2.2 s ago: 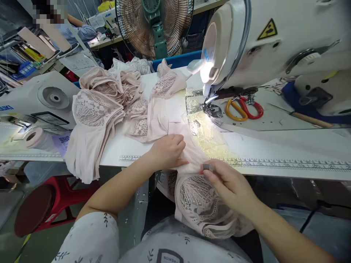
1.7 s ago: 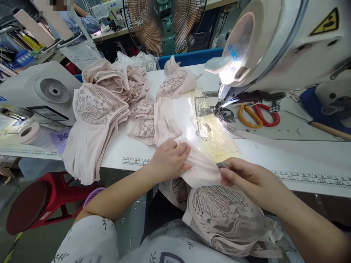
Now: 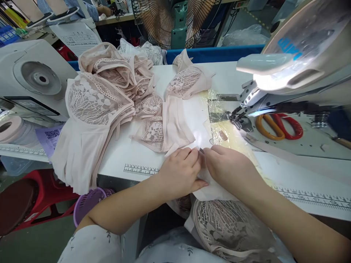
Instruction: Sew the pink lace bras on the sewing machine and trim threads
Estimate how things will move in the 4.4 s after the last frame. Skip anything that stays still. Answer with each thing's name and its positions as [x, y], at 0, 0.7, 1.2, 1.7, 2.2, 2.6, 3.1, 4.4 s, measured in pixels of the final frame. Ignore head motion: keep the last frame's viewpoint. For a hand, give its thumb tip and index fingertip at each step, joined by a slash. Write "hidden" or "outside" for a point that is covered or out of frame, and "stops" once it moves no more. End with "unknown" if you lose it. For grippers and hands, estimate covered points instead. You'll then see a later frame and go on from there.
pink lace bra: [219, 205] [220, 205] [223, 207] [225, 209] [220, 209] [220, 211] [222, 211] [211, 217]
small grey metal blade: [202, 150] [207, 154] [209, 156] [231, 179] [206, 158] [211, 164] [216, 168] [203, 161]
left hand: [210, 186]/[201, 157] [210, 185]/[202, 156] [208, 184]/[202, 155] [211, 184]/[200, 163] [209, 200]/[209, 171] [207, 202]/[211, 171] [208, 202]/[213, 171] [200, 209]/[212, 182]
right hand: [211, 157]/[211, 166] [217, 159]/[216, 169] [222, 162]/[219, 170] [238, 181]/[243, 194] [215, 164]/[207, 160] [221, 170]/[216, 173] [228, 174]/[219, 175] [211, 166]/[208, 172]

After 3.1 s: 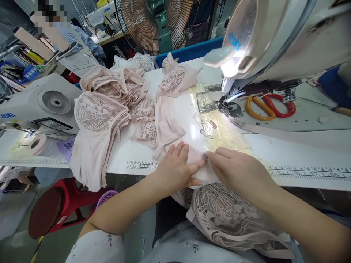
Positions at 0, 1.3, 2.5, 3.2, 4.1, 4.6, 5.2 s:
pink lace bra: [215, 194] [205, 200] [204, 198] hidden [204, 198] [203, 200] [210, 186]
small grey metal blade: [205, 155] [193, 150] [191, 150] [200, 157] [199, 156] [236, 204] [238, 172]
left hand: [203, 187]/[205, 159] [194, 193]/[204, 168] [193, 194]/[202, 167] unknown
right hand: [213, 158]/[209, 161] [199, 154]/[200, 160] [201, 157]/[202, 164] [207, 161]/[205, 166] [208, 162]/[208, 169] [240, 208]/[247, 218] [239, 172]/[261, 187]

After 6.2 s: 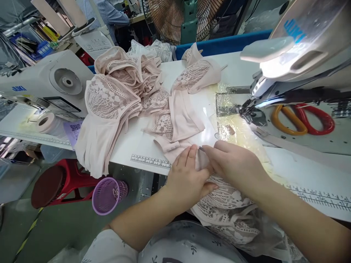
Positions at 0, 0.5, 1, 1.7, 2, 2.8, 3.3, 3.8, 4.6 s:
pink lace bra: [217, 190] [221, 187] [224, 185] [226, 184] [232, 187] [223, 181] [225, 179] [219, 178] [213, 179]
small grey metal blade: [201, 148] [211, 154] [230, 162] [241, 167] [254, 166] [251, 174] [246, 170] [258, 175] [282, 184]
left hand: [218, 188]/[213, 164] [218, 187]/[216, 162] [218, 186]/[216, 162] [216, 182]/[216, 161] [219, 179]/[226, 167] [240, 198]/[242, 174] [240, 197]/[242, 174] [269, 211]/[255, 180] [259, 214]/[271, 187]
right hand: [212, 154]/[210, 157] [223, 159]/[217, 159] [249, 169]/[237, 171] [256, 174]/[250, 180] [262, 170]/[271, 183] [275, 185]/[262, 190] [268, 182]/[255, 183] unknown

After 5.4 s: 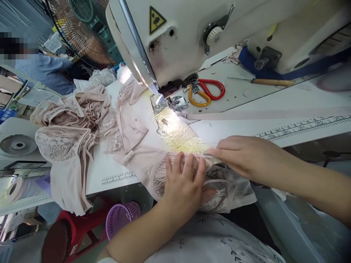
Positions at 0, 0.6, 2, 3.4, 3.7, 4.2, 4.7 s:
pink lace bra: [167, 172] [166, 171] [164, 172] [163, 172] [162, 172] [167, 170] [175, 170]
small grey metal blade: [207, 153] [222, 154] [207, 137] [202, 142] hidden hidden hidden
pink elastic strip: hidden hidden hidden hidden [188, 145] [203, 136] [221, 139]
left hand: [214, 187]/[204, 160] [211, 187]/[212, 160] [209, 191]/[207, 164] [211, 191]/[208, 164] [208, 194]/[204, 167] [201, 202]/[196, 172] [185, 188]/[174, 160]
right hand: [220, 155]/[210, 159] [242, 157]/[229, 163] [214, 144]/[206, 143] [210, 152]/[214, 156] [207, 134]/[209, 139] [228, 109]/[235, 112] [252, 127]/[254, 133]

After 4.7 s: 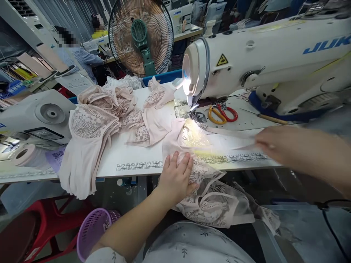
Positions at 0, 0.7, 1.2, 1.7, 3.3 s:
pink lace bra: [192, 168] [192, 164] [194, 168] [190, 170] [176, 194]
small grey metal blade: hidden hidden hidden [293, 141] [259, 121]
pink elastic strip: [236, 150] [188, 133] [223, 146] [268, 162] hidden
left hand: [200, 185]/[192, 159] [193, 165]/[188, 150] [193, 165]/[187, 155] [185, 153]/[184, 142] [168, 186]/[185, 184]
right hand: [263, 143]/[264, 148] [202, 140]/[201, 145] unknown

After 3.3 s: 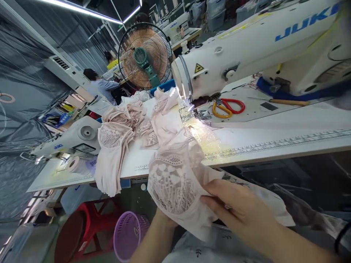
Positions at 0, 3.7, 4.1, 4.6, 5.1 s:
pink lace bra: [177, 183] [223, 200] [224, 197] [215, 198] [220, 193]
left hand: [172, 178]/[189, 176] [199, 198]/[199, 198] [194, 185]/[190, 186] [195, 183]/[191, 175] [192, 181]/[193, 180]
right hand: [207, 192]/[200, 198] [262, 206]/[248, 206] [262, 199]/[252, 193] unknown

